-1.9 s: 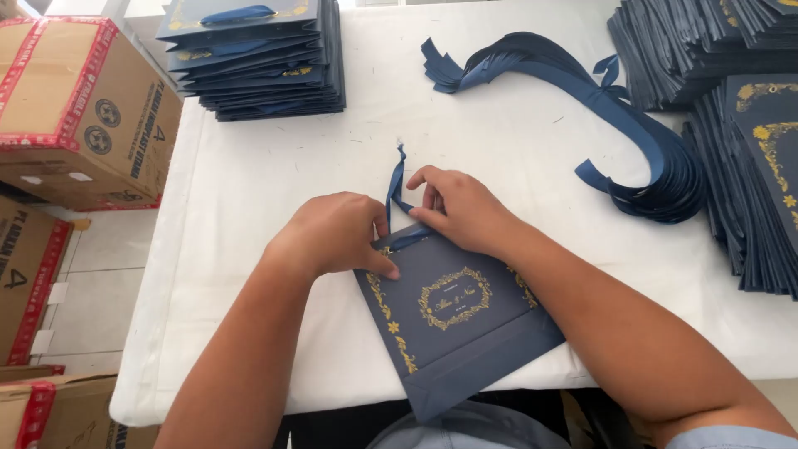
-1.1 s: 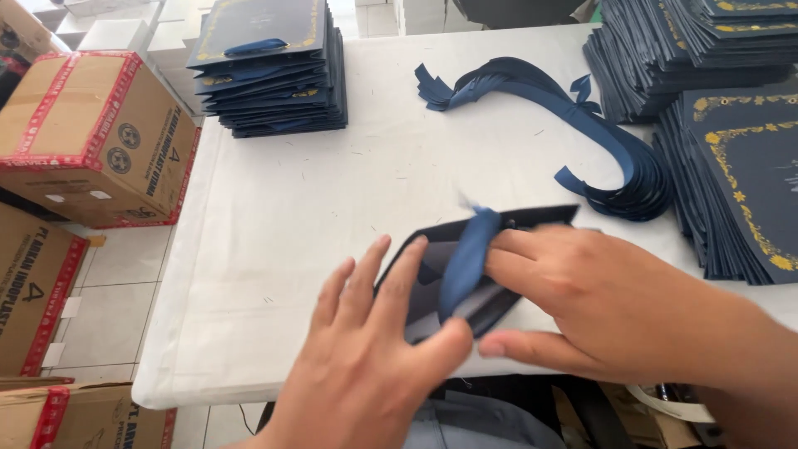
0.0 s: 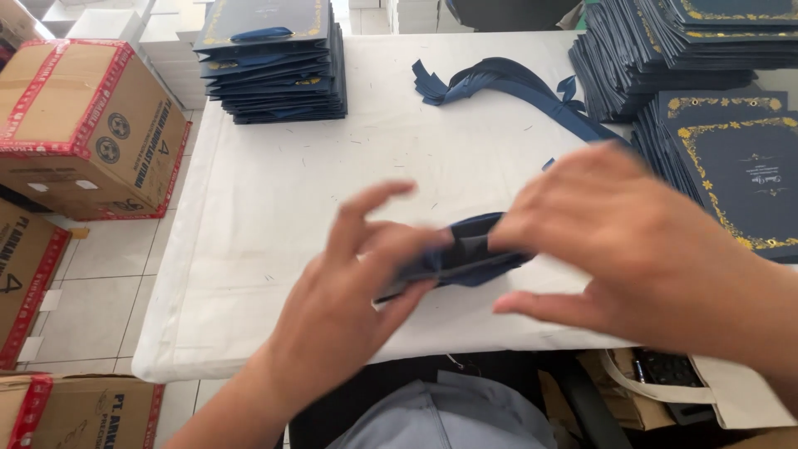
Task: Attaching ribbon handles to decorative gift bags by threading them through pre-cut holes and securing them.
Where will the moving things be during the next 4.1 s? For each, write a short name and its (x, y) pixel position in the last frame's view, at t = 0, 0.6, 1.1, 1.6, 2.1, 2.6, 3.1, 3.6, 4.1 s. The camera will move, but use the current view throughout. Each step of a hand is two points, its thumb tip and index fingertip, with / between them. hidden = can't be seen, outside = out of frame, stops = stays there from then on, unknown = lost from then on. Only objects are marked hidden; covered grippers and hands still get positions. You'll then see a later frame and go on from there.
navy gift bag with gold border: (461, 256) (467, 170) (389, 104) outside (253, 3) (257, 13) stops
navy gift bag with gold border: (751, 181) (751, 181) (751, 181) hidden hidden hidden (557, 96) (551, 77) (386, 239)
left hand: (427, 278)/(436, 238) (396, 190)/(383, 161) (329, 101)/(335, 104) (342, 163)/(341, 150) (340, 166)/(342, 159) (333, 164)/(334, 151) (171, 210)/(175, 200) (213, 206)/(217, 197) (346, 187)/(352, 158)
right hand: (497, 320)/(496, 245) (506, 185)/(510, 173) (450, 87)/(420, 78) outside outside (364, 149)/(365, 130) (502, 131)/(553, 78) (563, 125)/(561, 94) (427, 270)/(412, 262)

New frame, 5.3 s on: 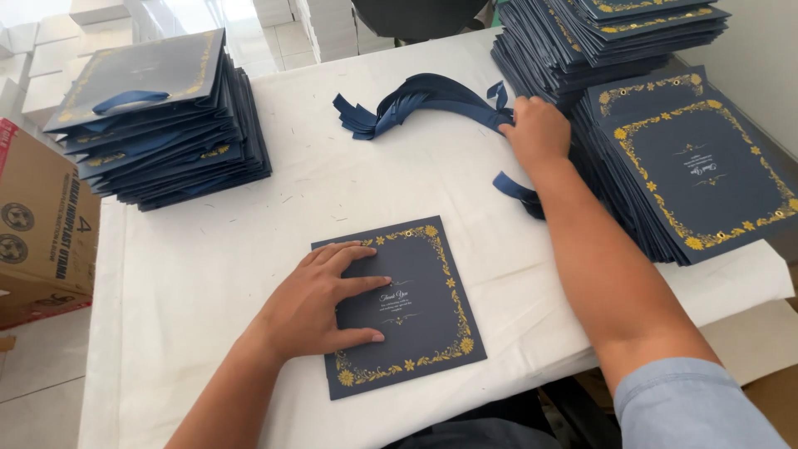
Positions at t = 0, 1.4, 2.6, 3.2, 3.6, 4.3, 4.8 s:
navy gift bag with gold border: (399, 306) (400, 279) stops
blue satin ribbon strip: (524, 132) (393, 163) (434, 154) stops
left hand: (386, 340)/(384, 284) (319, 198)/(336, 209) (365, 227)/(366, 223) (360, 219)/(365, 210) (354, 222)/(364, 217) (354, 218)/(364, 219) (369, 223)/(363, 207)
right hand: (506, 130)/(520, 124) (462, 138)/(447, 139) (360, 224)/(359, 213) (377, 218)/(377, 216) (381, 214)/(375, 218) (374, 217)/(373, 219) (373, 214)/(372, 216)

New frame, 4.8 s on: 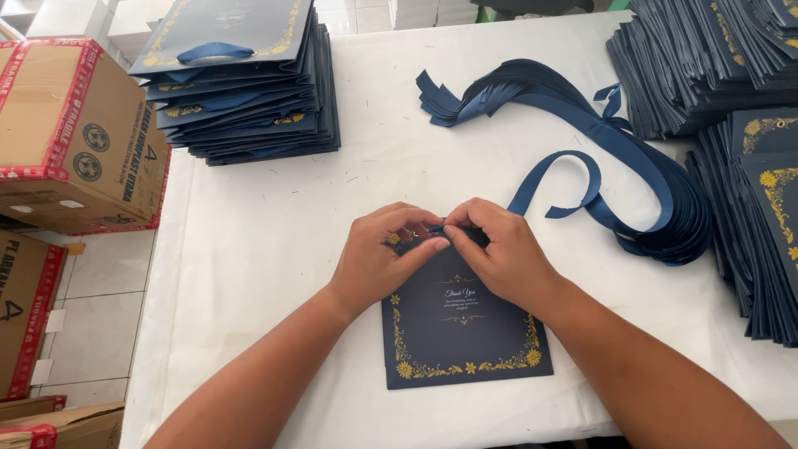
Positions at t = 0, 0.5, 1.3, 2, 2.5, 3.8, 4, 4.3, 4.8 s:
left hand: (444, 239)/(441, 220) (435, 232)/(438, 225) (437, 235)/(438, 229) (439, 234)/(440, 225) (435, 231)/(439, 227) (435, 237)/(438, 232) (431, 234)/(437, 231) (435, 243)/(439, 238) (429, 248)/(438, 242)
right hand: (448, 228)/(446, 228) (448, 229)/(446, 229) (446, 233)/(446, 234) (445, 233)/(444, 235) (447, 232)/(441, 231) (444, 233)/(440, 233) (445, 234)/(439, 235) (447, 234)/(444, 234) (444, 245)/(443, 244)

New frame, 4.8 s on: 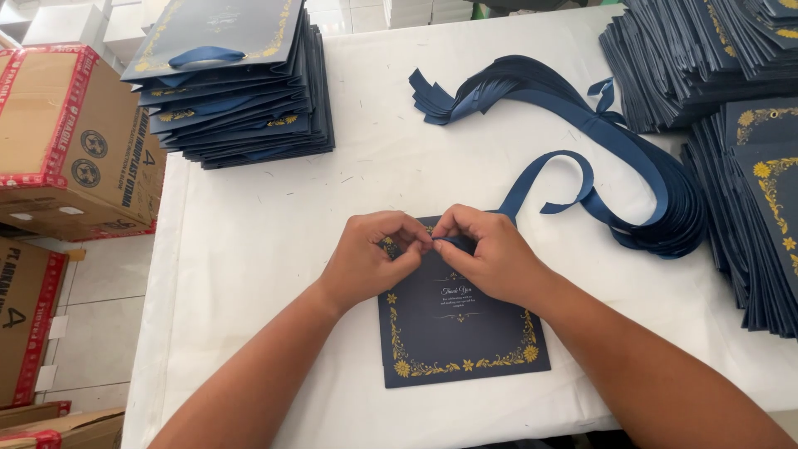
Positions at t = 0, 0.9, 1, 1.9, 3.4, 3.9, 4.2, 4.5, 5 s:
navy gift bag with gold border: (461, 302) (461, 302) (461, 302) (460, 300) (458, 317) (473, 317) (499, 331) (519, 332) (469, 292)
left hand: (423, 246)/(431, 241) (427, 240)/(431, 236) (426, 237)/(428, 234) (444, 239)/(432, 196) (426, 258)/(421, 243) (423, 249)/(439, 226) (434, 267)/(439, 231) (452, 293)/(440, 218) (417, 227)/(412, 185)
right hand: (438, 243)/(438, 242) (431, 242)/(432, 234) (438, 240)/(438, 237) (447, 225)/(451, 221) (446, 231)/(448, 231) (451, 231)/(450, 231) (460, 223)/(460, 225) (454, 230)/(451, 234) (455, 205)/(458, 206)

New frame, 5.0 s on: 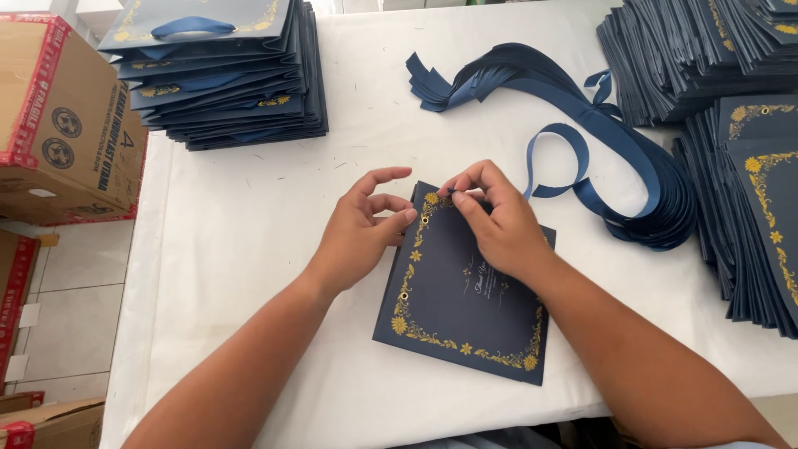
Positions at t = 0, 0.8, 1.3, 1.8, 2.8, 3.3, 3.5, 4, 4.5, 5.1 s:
navy gift bag with gold border: (468, 282) (463, 278) (477, 293) (474, 293) (472, 293) (470, 291) (469, 293) (470, 297) (473, 299) (447, 297)
blue satin ribbon strip: (530, 165) (527, 169) (523, 174) (514, 178) (509, 172) (511, 171) (514, 161) (499, 178) (460, 220) (475, 215)
left hand: (415, 215)/(410, 172) (422, 205)/(428, 209) (444, 239)/(446, 230) (434, 235)/(445, 226) (434, 231)/(439, 223) (436, 237)/(440, 228) (436, 232)/(439, 227) (361, 195)/(356, 192) (445, 295)/(425, 225) (418, 280)/(428, 213)
right hand: (455, 193)/(458, 194) (444, 205)/(445, 208) (453, 225)/(451, 225) (455, 223)/(451, 219) (451, 221)/(448, 218) (450, 226)/(453, 225) (432, 277)/(425, 184) (436, 283)/(432, 203) (472, 224)/(471, 216) (515, 210)/(515, 212)

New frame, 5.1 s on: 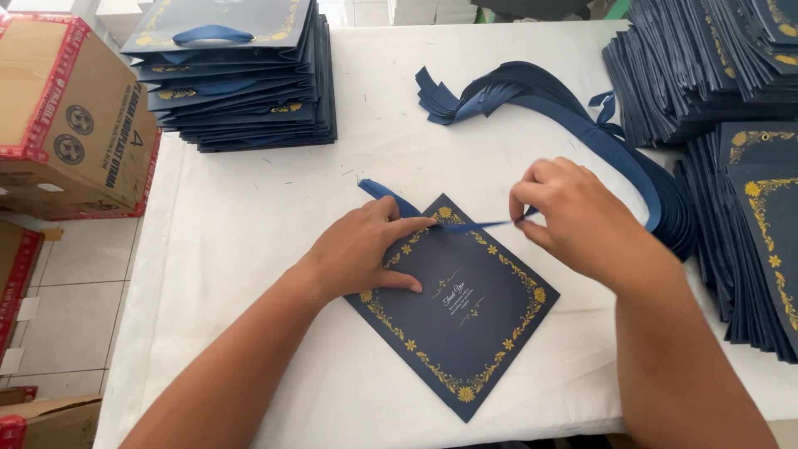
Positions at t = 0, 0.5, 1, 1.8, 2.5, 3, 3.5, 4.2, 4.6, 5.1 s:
navy gift bag with gold border: (451, 306) (450, 305) (441, 305) (499, 307) stops
blue satin ribbon strip: (480, 226) (363, 207) (325, 194) (392, 245) (474, 213) (451, 223) (448, 215) (449, 220) stops
left hand: (422, 288)/(434, 222) (404, 190)/(417, 180) (252, 143)/(315, 155) (419, 231)/(464, 202) (439, 241)/(437, 227) (426, 224)/(427, 216) (422, 223)/(426, 214) (412, 215)/(423, 201) (423, 223)/(427, 212) (423, 224)/(424, 216)
right hand: (520, 223)/(520, 224) (430, 242)/(424, 254) (436, 237)/(432, 191) (408, 236)/(386, 224) (434, 239)/(411, 205) (428, 228)/(428, 211) (434, 218)/(435, 217) stops

